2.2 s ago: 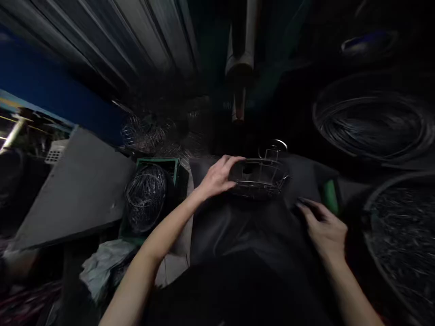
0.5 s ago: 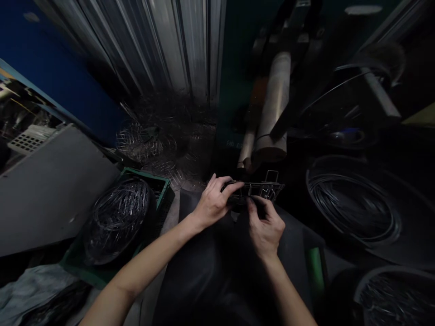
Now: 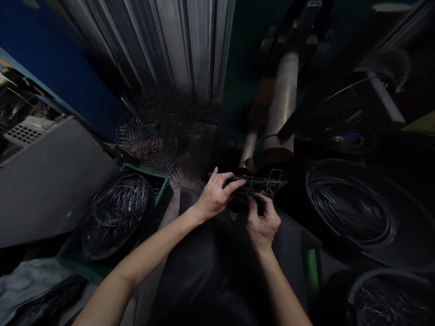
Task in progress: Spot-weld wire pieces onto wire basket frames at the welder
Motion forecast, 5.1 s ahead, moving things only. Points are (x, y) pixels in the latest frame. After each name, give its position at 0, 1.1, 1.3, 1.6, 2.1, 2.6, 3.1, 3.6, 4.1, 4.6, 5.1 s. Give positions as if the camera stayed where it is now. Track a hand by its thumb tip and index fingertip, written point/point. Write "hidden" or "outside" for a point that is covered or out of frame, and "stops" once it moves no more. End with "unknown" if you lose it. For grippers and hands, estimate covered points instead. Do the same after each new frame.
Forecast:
oval wire basket frame: (249, 187) (249, 185) (248, 183) (247, 180) (246, 181) (247, 182) (249, 182) (249, 180) (250, 180) (249, 178) (246, 176)

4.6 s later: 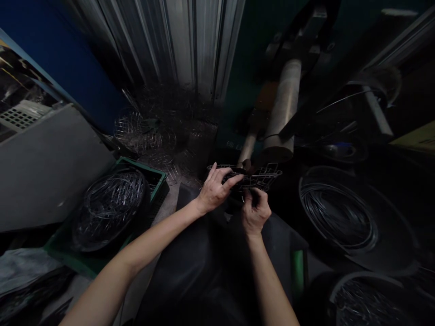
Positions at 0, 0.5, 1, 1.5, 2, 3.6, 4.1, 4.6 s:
oval wire basket frame: (246, 177) (243, 175) (245, 181) (244, 180) (244, 180) (238, 200) (244, 200) (243, 198)
short wire piece: hidden hidden hidden hidden hidden hidden (285, 263) (254, 197)
left hand: (229, 185)/(241, 175) (228, 182)/(241, 175) (228, 184)/(240, 173) (229, 184)/(239, 173) (228, 184)/(239, 173) (212, 205)/(217, 183) (221, 203)/(233, 184) (222, 200)/(243, 186)

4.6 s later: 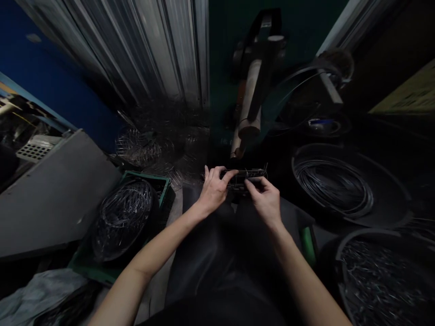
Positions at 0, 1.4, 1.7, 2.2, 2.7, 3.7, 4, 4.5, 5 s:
oval wire basket frame: (238, 180) (237, 166) (238, 167) (237, 168) (233, 174) (246, 199) (243, 189) (238, 178) (236, 170)
short wire piece: (246, 177) (236, 166) (239, 167) hidden hidden hidden hidden hidden hidden
short wire piece: hidden hidden hidden hidden hidden (272, 218) (251, 190) (241, 181) (237, 173)
left hand: (221, 187)/(236, 170) (222, 172)/(232, 159) (222, 172)/(231, 159) (219, 177)/(209, 158) (216, 182)/(211, 166) (226, 201)/(240, 184) (227, 194)/(240, 181) (225, 184)/(235, 172) (224, 175)/(233, 164)
right hand: (244, 180)/(245, 183) (238, 171)/(239, 172) (239, 173)/(237, 172) (350, 237)/(351, 236) unknown

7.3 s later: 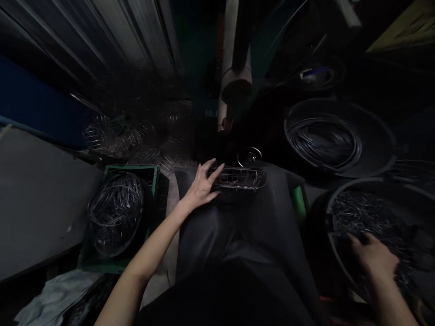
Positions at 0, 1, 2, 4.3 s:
oval wire basket frame: (237, 178) (236, 175) (227, 146) (235, 180)
short wire piece: hidden (244, 170) (228, 148) hidden
left hand: (222, 190)/(223, 165) (220, 180)/(235, 164) (208, 155)/(219, 139) (211, 188)/(211, 167)
right hand: (346, 226)/(344, 227) (242, 173)/(245, 176) (229, 154)/(230, 152) (346, 232)/(345, 234)

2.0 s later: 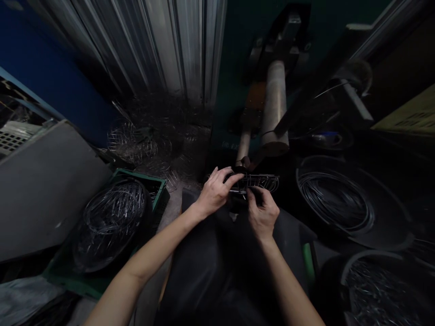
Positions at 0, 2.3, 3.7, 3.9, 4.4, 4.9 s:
oval wire basket frame: (247, 183) (246, 218) (246, 187) (247, 184) (247, 178) (249, 176)
short wire piece: hidden hidden (246, 188) (246, 185) (246, 178) (248, 179)
left hand: (226, 187)/(241, 175) (219, 220)/(225, 198) (228, 192)/(240, 178) (228, 189)/(241, 175) (229, 182)/(242, 169) (227, 181)/(240, 168)
right hand: (249, 191)/(249, 189) (368, 316)/(367, 320) (248, 193)/(248, 193) (249, 191)/(249, 190) (248, 184)/(249, 183) (248, 186)/(246, 183)

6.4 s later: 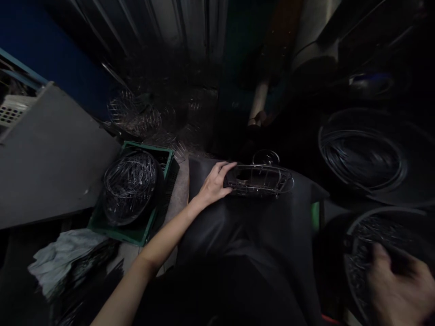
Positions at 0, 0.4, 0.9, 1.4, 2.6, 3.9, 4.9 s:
oval wire basket frame: (259, 179) (265, 163) (258, 155) (259, 141) (259, 132) (256, 177) (261, 158)
short wire piece: hidden (296, 188) (262, 155) (260, 144) (261, 138) hidden hidden
left hand: (233, 187)/(236, 163) (241, 172)/(255, 154) (240, 160)/(257, 144) (239, 149)/(255, 133) (241, 140)/(255, 124) (236, 181)/(238, 159) (249, 169)/(259, 147)
right hand: (363, 242)/(371, 231) (294, 197)/(295, 198) (265, 158)/(266, 160) (262, 149)/(263, 149) (262, 142)/(260, 141) (385, 248)/(381, 241) (265, 160)/(264, 160)

